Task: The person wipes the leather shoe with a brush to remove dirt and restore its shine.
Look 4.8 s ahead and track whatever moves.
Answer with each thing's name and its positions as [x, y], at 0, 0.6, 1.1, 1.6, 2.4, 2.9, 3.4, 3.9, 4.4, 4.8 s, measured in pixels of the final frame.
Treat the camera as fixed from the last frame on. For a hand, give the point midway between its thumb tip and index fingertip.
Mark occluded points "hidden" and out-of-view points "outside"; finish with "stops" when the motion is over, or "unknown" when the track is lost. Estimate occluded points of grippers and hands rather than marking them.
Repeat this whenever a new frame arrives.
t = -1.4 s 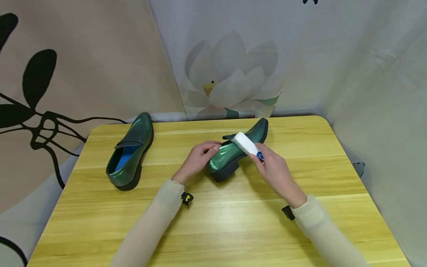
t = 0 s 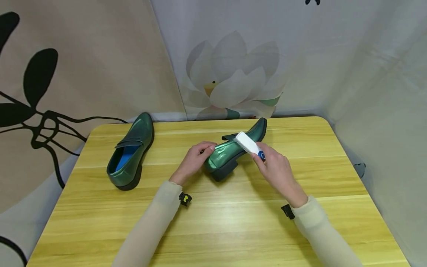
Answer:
white shoe brush with blue handle: [251, 146] [227, 170] [250, 157] [234, 175] [233, 173] [232, 159] [233, 150] [253, 142] [248, 150] [269, 139]
right hand: [249, 149] [227, 171] [248, 161] [234, 175] [233, 173] [231, 160] [232, 153] [250, 145] [247, 152] [268, 142]

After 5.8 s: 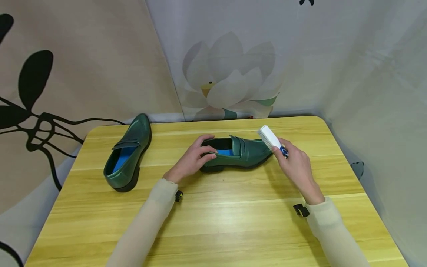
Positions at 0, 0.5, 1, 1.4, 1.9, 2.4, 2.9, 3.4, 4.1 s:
white shoe brush with blue handle: [273, 141] [271, 143] [264, 147] [248, 160] [244, 147] [240, 138] [244, 163] [245, 140] [252, 163]
right hand: [271, 143] [269, 145] [262, 150] [248, 162] [242, 151] [238, 140] [244, 165] [246, 144] [253, 166]

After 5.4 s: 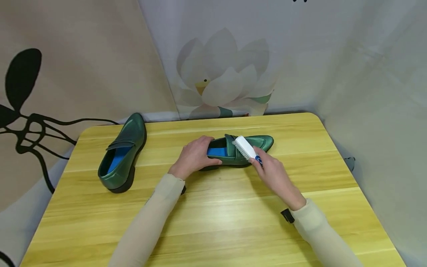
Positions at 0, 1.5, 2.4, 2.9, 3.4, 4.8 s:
white shoe brush with blue handle: [248, 150] [257, 143] [255, 146] [264, 146] [264, 148] [268, 134]
right hand: [248, 153] [256, 147] [256, 150] [263, 149] [264, 152] [269, 136]

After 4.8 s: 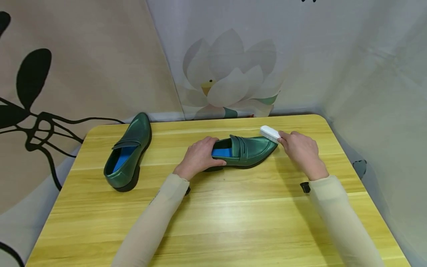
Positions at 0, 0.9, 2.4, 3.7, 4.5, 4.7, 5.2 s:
green leather loafer: [239, 151] [239, 152] [239, 151] [238, 152] [241, 138] stops
white shoe brush with blue handle: [274, 136] [280, 137] [273, 155] [281, 140] stops
left hand: [219, 152] [219, 152] [219, 152] [217, 152] [218, 141] [217, 142] [221, 147]
right hand: [275, 137] [280, 140] [275, 158] [281, 143] stops

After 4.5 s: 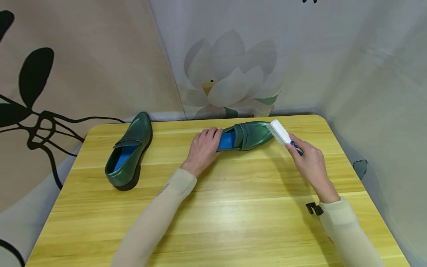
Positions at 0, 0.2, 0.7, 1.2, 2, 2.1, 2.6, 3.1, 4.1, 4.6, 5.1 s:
green leather loafer: [242, 137] [241, 137] [240, 139] [240, 145] [241, 147] [241, 147] [242, 146] [245, 151] [243, 155] [244, 154] [249, 155]
white shoe brush with blue handle: [284, 136] [282, 136] [281, 137] [281, 139] [283, 139] [274, 140] [287, 136] [274, 140] [281, 148] [293, 148] [274, 146]
left hand: [218, 140] [218, 142] [221, 146] [217, 150] [212, 150] [213, 150] [214, 150] [218, 151] [213, 158] [216, 158] [222, 156]
right hand: [284, 139] [283, 139] [282, 141] [281, 142] [283, 144] [275, 145] [287, 140] [275, 144] [282, 151] [292, 152] [274, 150]

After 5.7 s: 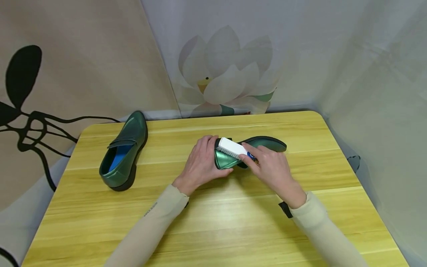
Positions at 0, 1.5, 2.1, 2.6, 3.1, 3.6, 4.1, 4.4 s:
green leather loafer: [249, 149] [242, 147] [241, 145] [241, 146] [241, 146] [245, 149] stops
white shoe brush with blue handle: [236, 150] [264, 139] [287, 137] [281, 135] [290, 137] [287, 137] [286, 139] [276, 138]
right hand: [239, 151] [265, 144] [286, 142] [281, 140] [290, 142] [287, 141] [286, 142] [276, 141]

